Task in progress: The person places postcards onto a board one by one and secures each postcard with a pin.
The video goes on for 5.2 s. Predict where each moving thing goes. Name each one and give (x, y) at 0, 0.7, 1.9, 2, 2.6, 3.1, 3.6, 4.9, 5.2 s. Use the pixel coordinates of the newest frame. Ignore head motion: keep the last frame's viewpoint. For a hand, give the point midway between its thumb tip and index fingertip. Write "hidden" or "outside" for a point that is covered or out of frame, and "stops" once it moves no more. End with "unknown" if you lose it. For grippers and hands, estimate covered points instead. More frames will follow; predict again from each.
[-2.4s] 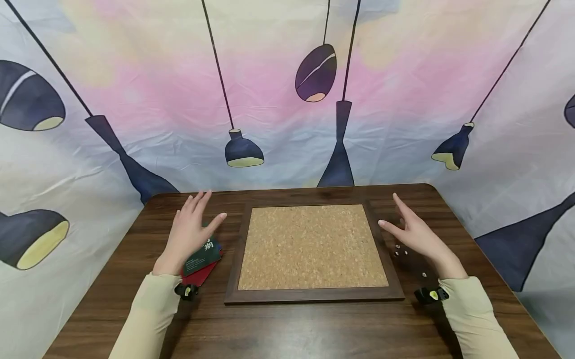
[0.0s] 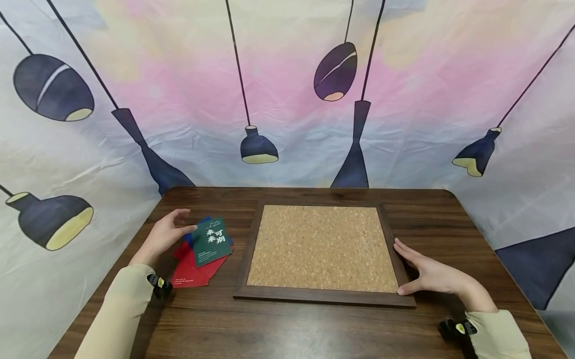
green postcard with white lettering: (211, 241) (211, 240) (212, 233) (213, 229) (217, 220) (220, 218) (224, 212) (250, 205) (259, 204)
left hand: (185, 218) (188, 230) (187, 217) (186, 215) (191, 208) (193, 206) (196, 199) (223, 185) (234, 185)

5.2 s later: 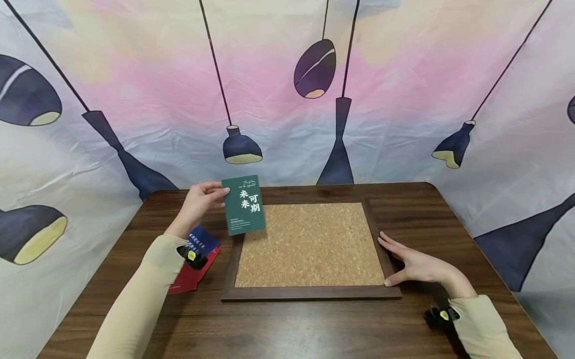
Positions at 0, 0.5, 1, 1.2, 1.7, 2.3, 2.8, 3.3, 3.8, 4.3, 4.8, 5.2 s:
green postcard with white lettering: (243, 204) (265, 206) (285, 207) (293, 206) (312, 203) (331, 204) (341, 208) (346, 212) (347, 218) (349, 221) stops
left hand: (218, 186) (241, 186) (262, 187) (271, 185) (289, 182) (309, 183) (319, 189) (324, 194) (326, 200) (328, 203) (329, 206) (328, 209)

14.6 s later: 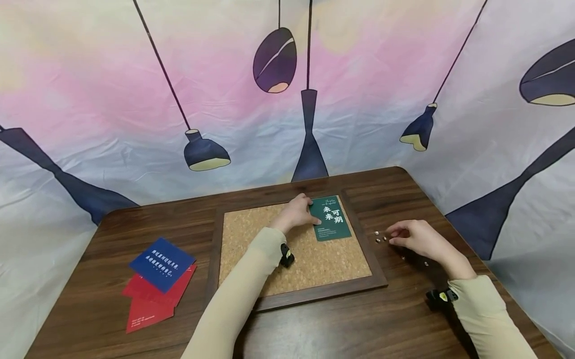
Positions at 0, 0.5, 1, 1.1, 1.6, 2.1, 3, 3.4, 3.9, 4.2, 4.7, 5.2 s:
small metal thumbtack: (385, 238) (385, 238) (382, 238) (382, 238) (383, 237) (385, 238) (374, 214) (359, 200) (344, 194) (337, 194) stops
right hand: (383, 237) (378, 238) (376, 241) (376, 241) (377, 241) (379, 241) (368, 215) (354, 199) (339, 193) (331, 193) stops

